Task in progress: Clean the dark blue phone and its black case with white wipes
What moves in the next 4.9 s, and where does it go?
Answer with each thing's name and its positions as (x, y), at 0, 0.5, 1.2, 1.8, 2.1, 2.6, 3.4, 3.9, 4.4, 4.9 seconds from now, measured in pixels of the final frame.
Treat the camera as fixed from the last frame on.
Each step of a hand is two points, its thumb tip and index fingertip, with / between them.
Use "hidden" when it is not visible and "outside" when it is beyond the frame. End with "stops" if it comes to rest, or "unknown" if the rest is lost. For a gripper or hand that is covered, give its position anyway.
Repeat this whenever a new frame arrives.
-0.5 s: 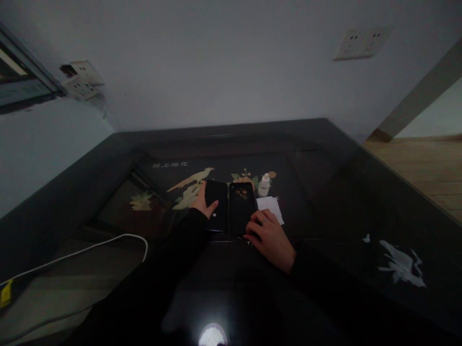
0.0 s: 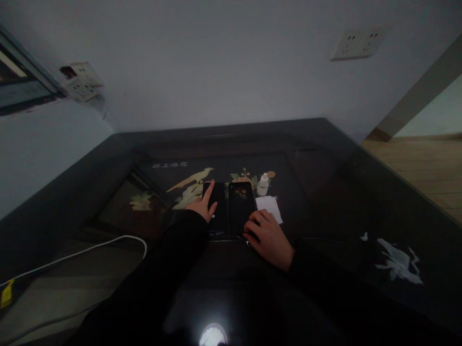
small white bottle cap: (265, 177) (265, 177) (266, 176) (264, 176) (264, 175) (264, 177) (264, 174) (269, 167) (275, 194) (284, 180)
left hand: (216, 201)/(210, 184) (218, 204)/(216, 188) (268, 193)/(257, 180) (267, 190)/(258, 183) stops
right hand: (246, 234)/(247, 233) (246, 233)/(245, 232) (260, 175)/(268, 173) (260, 179)/(262, 177) (261, 177)/(257, 175) (262, 179)/(261, 176) (263, 176)/(261, 174) (269, 166)/(267, 164) (273, 196)/(272, 196) (282, 178)/(281, 179)

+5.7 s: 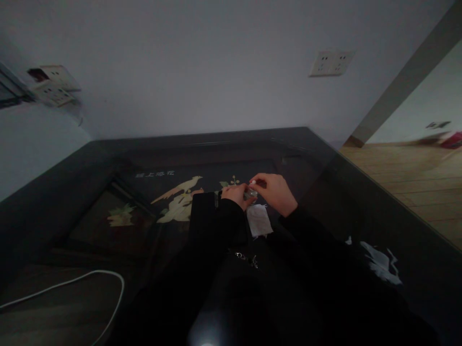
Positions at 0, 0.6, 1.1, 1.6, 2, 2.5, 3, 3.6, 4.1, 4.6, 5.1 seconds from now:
black phone case: hidden hidden (232, 220) (232, 220) (232, 220) (232, 220) (232, 220) (228, 224) (227, 228) (225, 231) (223, 230)
white wipe: (259, 221) (259, 221) (260, 223) (262, 215) (253, 225) (248, 227) (256, 216) (245, 221) (228, 207) (220, 209) (223, 227)
left hand: (256, 198)/(248, 192) (254, 197)/(249, 190) (236, 196)/(235, 185) (245, 226)/(246, 212) (242, 221)/(241, 216) (241, 219)/(234, 210) (225, 218)/(219, 218) (217, 220)/(219, 212) (215, 218)/(232, 211) stops
right hand: (251, 186)/(251, 185) (259, 185)/(265, 186) (261, 226)/(255, 208) (260, 217)/(255, 201) (251, 221)/(252, 216) (241, 225)/(244, 218) (248, 212)/(249, 209) (237, 218)/(235, 215) (221, 205)/(222, 202) (215, 208)/(215, 205) (218, 221)/(217, 221)

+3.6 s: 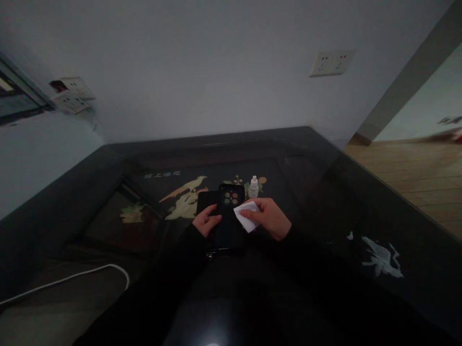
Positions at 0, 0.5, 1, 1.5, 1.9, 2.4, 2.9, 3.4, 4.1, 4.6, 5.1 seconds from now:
black phone case: (230, 217) (230, 221) (228, 224) (226, 223) (227, 222) (223, 221) (222, 219) (224, 217) (223, 218) (222, 221) (223, 226)
white wipe: (247, 215) (231, 203) (224, 204) (227, 220) (226, 222) (228, 244) (228, 242) (225, 226) (229, 244) (224, 223) (219, 206)
left hand: (221, 216)/(222, 209) (218, 213)/(235, 207) (220, 216)/(235, 210) (217, 216)/(232, 208) (218, 216)/(235, 209) (214, 214)/(234, 208) (214, 214)/(228, 205) (216, 216)/(230, 207) stops
right hand: (239, 212)/(238, 210) (225, 201)/(225, 198) (218, 203)/(219, 201) (221, 216)/(221, 215) (222, 218)/(224, 220) (224, 235)/(225, 237) (224, 233)/(223, 234) (223, 222)/(222, 223) (226, 238)/(224, 239) (221, 219)/(221, 220) (217, 204)/(219, 206)

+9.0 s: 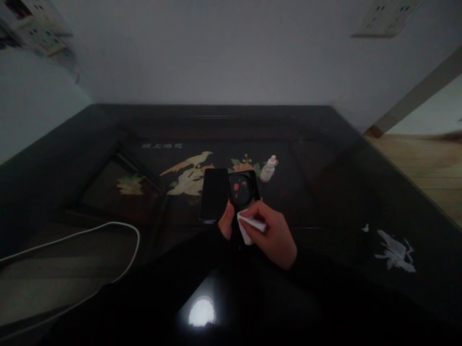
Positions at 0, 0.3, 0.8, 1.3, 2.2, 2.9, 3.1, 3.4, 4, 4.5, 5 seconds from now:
white wipe: (248, 226) (264, 215) (249, 248) (253, 245) (248, 246) (243, 247) (247, 244) (246, 243) (239, 249) (243, 244) (263, 225)
left hand: (230, 201)/(245, 190) (223, 195)/(243, 185) (226, 193)/(251, 192) (227, 194)/(249, 190) (228, 196)/(252, 193) (227, 196)/(253, 196) (228, 195)/(254, 198) (229, 196)/(259, 203) (228, 197)/(252, 195) (227, 196)/(253, 199) (227, 199)/(252, 200)
right hand: (241, 220)/(243, 220) (258, 217)/(259, 216) (248, 244)/(239, 248) (250, 247)/(242, 248) (249, 246)/(242, 247) (244, 245)/(239, 244) (246, 244)/(242, 244) (247, 243)/(241, 244) (244, 247)/(236, 244) (245, 244)/(239, 243) (262, 226)/(253, 224)

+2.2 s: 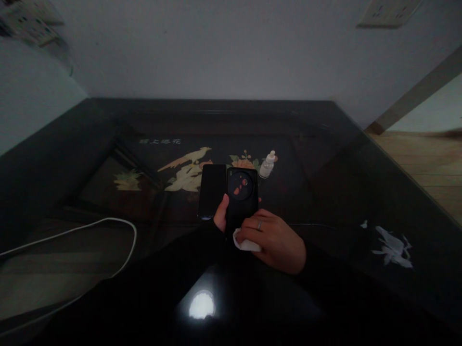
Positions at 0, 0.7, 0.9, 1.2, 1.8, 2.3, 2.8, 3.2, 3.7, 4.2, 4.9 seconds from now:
black phone case: (242, 206) (242, 205) (242, 205) (242, 206) (241, 205) (240, 205) (239, 205) (239, 210) (244, 215) stops
white wipe: (245, 242) (240, 243) (244, 241) (244, 239) (236, 245) (241, 241) (260, 222) (264, 218) (250, 178) (258, 204) (262, 210)
left hand: (226, 192)/(250, 190) (225, 192)/(251, 193) (226, 192)/(252, 194) (226, 192)/(257, 200) (225, 193)/(250, 192) (225, 192)/(251, 196) (225, 195)/(250, 197) (233, 205)/(244, 193) (243, 221)/(247, 200) stops
right hand: (247, 243)/(239, 243) (241, 242)/(237, 241) (244, 241)/(239, 241) (245, 240)/(238, 240) (241, 243)/(233, 241) (242, 241)/(237, 240) (259, 222)/(250, 221) (263, 226)/(257, 223) (246, 181)/(243, 179) (256, 208)/(249, 205) (259, 213)/(253, 210)

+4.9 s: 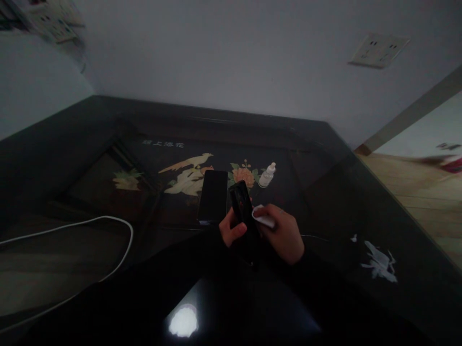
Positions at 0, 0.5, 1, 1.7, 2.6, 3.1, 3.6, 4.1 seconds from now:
white wipe: (262, 217) (263, 232) (252, 183) (253, 184) (254, 191) (259, 201) (264, 230) (265, 237)
right hand: (259, 221)/(254, 217) (263, 236)/(256, 233) (248, 186)/(245, 185) (250, 188)/(247, 186) (250, 195)/(247, 193) (255, 204)/(252, 200) (265, 235)/(256, 230) (266, 242)/(257, 238)

